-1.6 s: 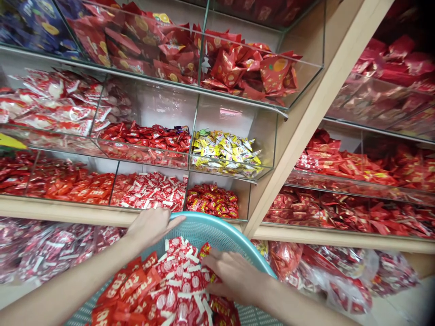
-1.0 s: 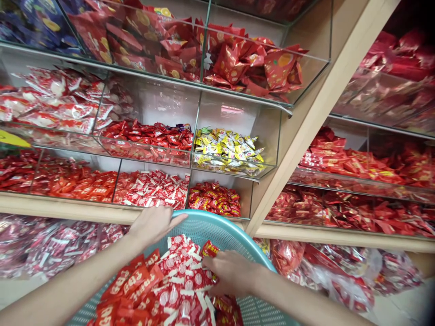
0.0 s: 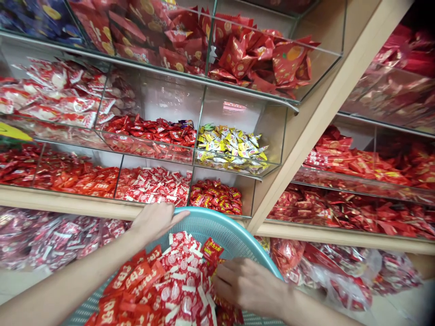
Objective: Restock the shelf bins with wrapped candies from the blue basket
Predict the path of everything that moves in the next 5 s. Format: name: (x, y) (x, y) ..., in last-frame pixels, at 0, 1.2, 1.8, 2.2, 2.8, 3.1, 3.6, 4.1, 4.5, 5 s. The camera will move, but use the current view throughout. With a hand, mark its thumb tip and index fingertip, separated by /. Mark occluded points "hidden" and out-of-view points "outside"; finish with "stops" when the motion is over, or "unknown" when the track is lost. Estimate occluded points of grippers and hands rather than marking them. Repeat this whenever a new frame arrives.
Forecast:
right hand: (218, 286)/(221, 291) (204, 274)/(208, 276) (204, 235)/(204, 241) (204, 230)/(202, 228) (224, 206)/(230, 201) (226, 207)/(229, 201) (226, 207)/(228, 202) (230, 203)/(230, 199) (233, 202)/(232, 202) (229, 207)/(230, 204)

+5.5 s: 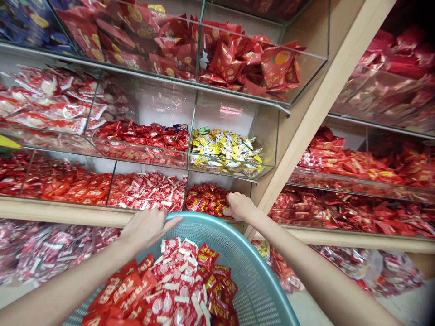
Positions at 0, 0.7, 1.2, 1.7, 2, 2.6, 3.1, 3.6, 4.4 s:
blue plastic basket: (181, 283) (185, 274) (187, 269) (186, 270) (184, 275) (181, 286) (181, 284) stops
right hand: (226, 210)/(228, 204) (215, 236)/(220, 231) (208, 211)/(199, 201) (207, 208)/(200, 202) (205, 210)/(203, 205) (214, 247)/(219, 243) (214, 260)/(220, 253) (205, 206)/(200, 200) (197, 208)/(197, 202)

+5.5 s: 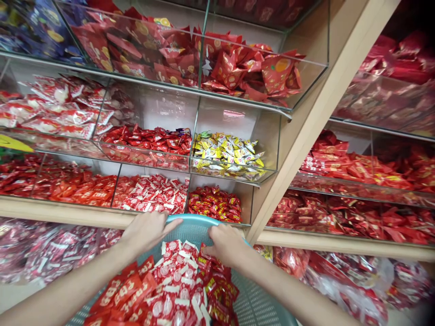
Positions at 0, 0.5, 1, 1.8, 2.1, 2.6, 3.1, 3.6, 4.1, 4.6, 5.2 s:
right hand: (205, 248)/(210, 240) (197, 209)/(192, 197) (190, 206)/(189, 201) (209, 197)/(202, 196) (202, 211)/(202, 204) (207, 206)/(209, 203) (222, 249)/(222, 249) (222, 243)/(223, 246) (197, 207)/(199, 201) (196, 206)/(199, 202) (193, 207)/(198, 204)

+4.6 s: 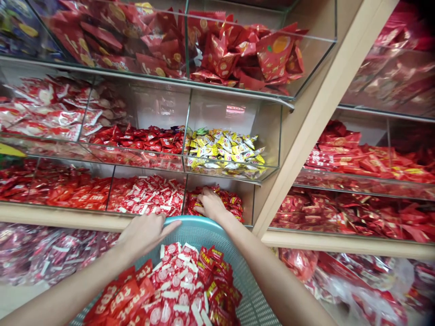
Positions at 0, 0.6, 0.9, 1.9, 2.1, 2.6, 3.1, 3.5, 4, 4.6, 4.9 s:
blue plastic basket: (179, 286) (179, 288) (178, 290) (177, 290) (177, 289) (177, 289) (176, 292) (177, 299) (176, 302) (179, 291) (180, 288)
handful of red and yellow candies: hidden hidden hidden hidden hidden hidden (214, 202) (218, 220) (217, 282) hidden hidden

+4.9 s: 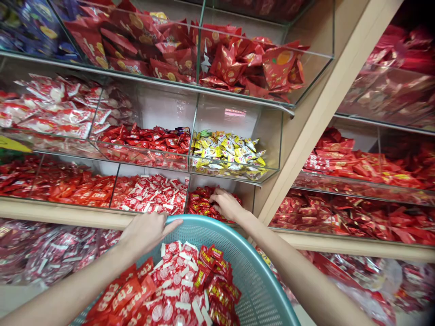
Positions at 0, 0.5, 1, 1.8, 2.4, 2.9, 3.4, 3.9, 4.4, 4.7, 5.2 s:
blue plastic basket: (183, 284) (184, 285) (184, 285) (181, 288) (181, 286) (183, 284) (183, 285) (181, 287) (181, 288) (183, 287) (181, 275)
right hand: (215, 205)/(211, 203) (209, 204)/(208, 205) (206, 206)/(208, 208) (251, 283)/(250, 293) (231, 307)/(242, 305) (222, 202)/(221, 199) (220, 204)/(220, 199) (224, 210)/(223, 202) (239, 294)/(231, 282) (219, 243)/(217, 231) (206, 183)/(209, 188)

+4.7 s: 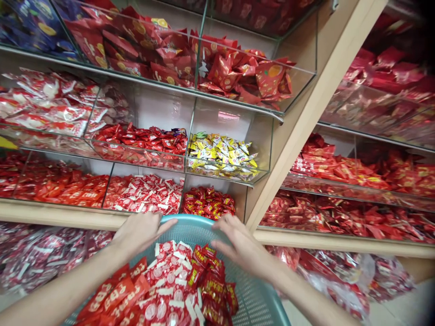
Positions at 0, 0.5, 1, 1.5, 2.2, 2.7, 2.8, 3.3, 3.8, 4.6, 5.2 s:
blue plastic basket: (177, 285) (176, 273) (175, 274) (177, 277) (176, 282) (174, 284) (174, 285) (173, 287) stops
small red wrapped candy: hidden hidden hidden hidden hidden (209, 209) (209, 210) (221, 204) (219, 265) hidden hidden
right hand: (214, 241)/(212, 230) (201, 184)/(204, 189) (196, 192)/(198, 192) (195, 207)/(195, 199) (210, 197)/(206, 195) (209, 215)/(212, 208) (208, 213)/(211, 208) (221, 209)/(223, 200) (224, 275)/(215, 260) (219, 215)/(217, 209) (218, 208)/(219, 206)

